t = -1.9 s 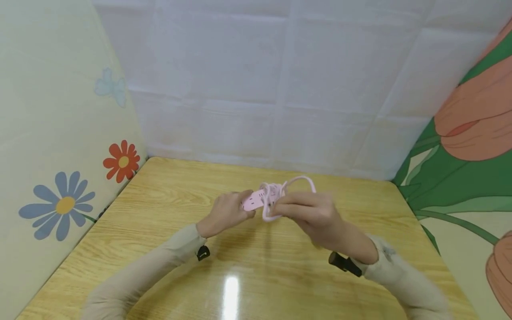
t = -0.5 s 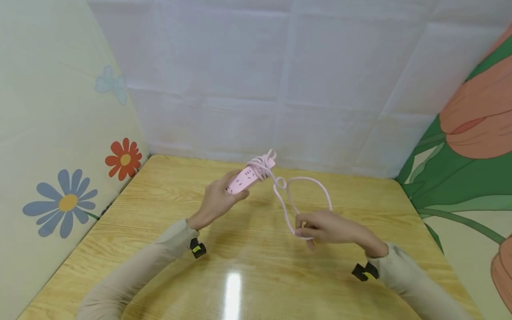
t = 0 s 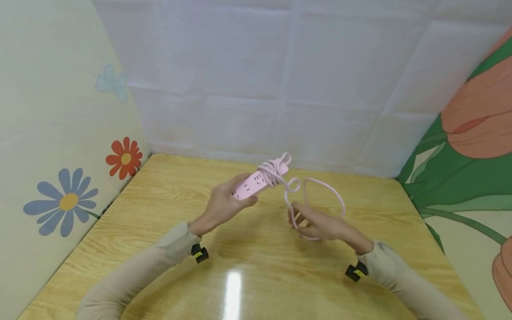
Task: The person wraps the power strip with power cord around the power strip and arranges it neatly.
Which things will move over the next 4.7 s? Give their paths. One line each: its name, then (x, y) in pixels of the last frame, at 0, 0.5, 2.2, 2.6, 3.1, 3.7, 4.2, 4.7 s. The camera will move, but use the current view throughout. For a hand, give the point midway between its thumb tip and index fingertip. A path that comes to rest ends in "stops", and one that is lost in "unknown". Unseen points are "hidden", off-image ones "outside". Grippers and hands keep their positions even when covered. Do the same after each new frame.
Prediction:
pink power strip with cord: (261, 180) (260, 179) (275, 208) (271, 203) (264, 189) (266, 179) (274, 193) (279, 209)
left hand: (256, 188) (255, 188) (267, 214) (263, 210) (259, 196) (260, 185) (267, 197) (270, 217)
right hand: (293, 225) (289, 201) (299, 198) (306, 201) (317, 222) (303, 227) (295, 220) (300, 198)

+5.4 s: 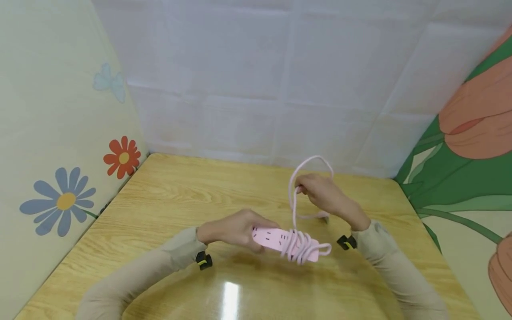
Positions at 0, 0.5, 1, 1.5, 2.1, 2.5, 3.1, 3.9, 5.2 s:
pink power strip with cord: (285, 243) (283, 244) (285, 239) (279, 213) (275, 204) (278, 203) (279, 218) (278, 203) (281, 192)
left hand: (275, 245) (274, 245) (278, 241) (275, 220) (269, 211) (272, 209) (272, 222) (269, 211) (270, 206)
right hand: (299, 190) (294, 192) (290, 190) (297, 194) (300, 211) (306, 229) (314, 249) (303, 256) (284, 257)

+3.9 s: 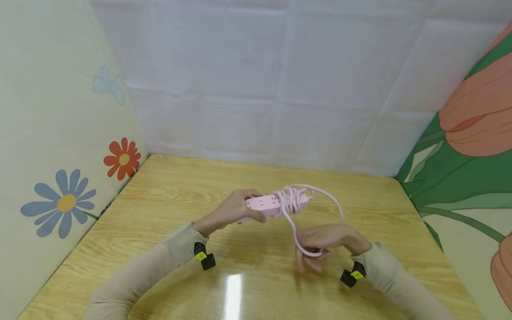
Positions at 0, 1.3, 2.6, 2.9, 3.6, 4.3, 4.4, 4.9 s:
pink power strip with cord: (277, 203) (279, 192) (282, 203) (288, 208) (298, 241) (291, 236) (291, 232) (286, 223)
left hand: (268, 211) (269, 206) (271, 215) (276, 220) (281, 244) (276, 238) (277, 235) (274, 227)
right hand: (302, 256) (283, 257) unknown

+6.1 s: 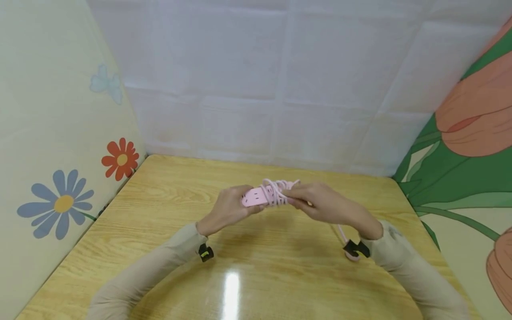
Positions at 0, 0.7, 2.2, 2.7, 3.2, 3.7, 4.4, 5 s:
pink power strip with cord: (268, 194) (267, 191) (270, 187) (273, 194) (279, 204) (281, 208) (285, 216) (284, 225)
left hand: (262, 204) (261, 200) (263, 197) (266, 206) (271, 213) (273, 218) (277, 225) (276, 232)
right hand: (287, 201) (287, 214) (297, 215) (296, 208) unknown

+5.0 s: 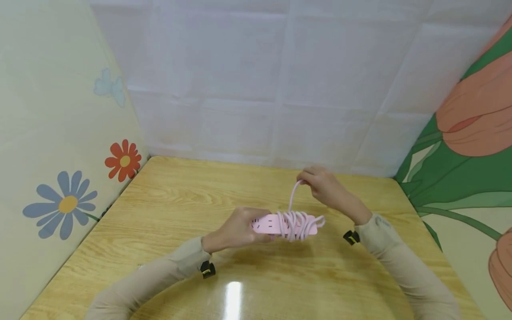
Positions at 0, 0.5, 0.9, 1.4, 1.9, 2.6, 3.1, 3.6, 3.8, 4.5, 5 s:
pink power strip with cord: (285, 225) (283, 226) (281, 225) (281, 228) (281, 230) (275, 220) (271, 210) (269, 199) stops
left hand: (276, 232) (273, 233) (272, 231) (273, 235) (272, 235) (267, 228) (268, 218) (266, 211) (265, 208) stops
right hand: (303, 182) (301, 183) (300, 182) (296, 186) (294, 188) (289, 198) (285, 214) (282, 216) (283, 216) (294, 233) (299, 234)

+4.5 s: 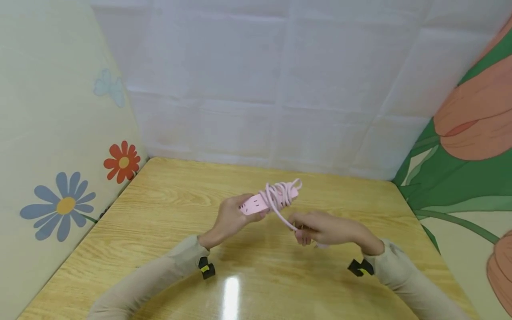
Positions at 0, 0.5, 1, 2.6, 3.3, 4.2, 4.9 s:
pink power strip with cord: (268, 198) (269, 198) (270, 197) (284, 226) (292, 249) (287, 237) (280, 227)
left hand: (263, 209) (263, 208) (264, 207) (277, 234) (282, 251) (278, 242) (276, 236)
right hand: (295, 235) (299, 237) (297, 230) (293, 221) (293, 225) (289, 214) (279, 224)

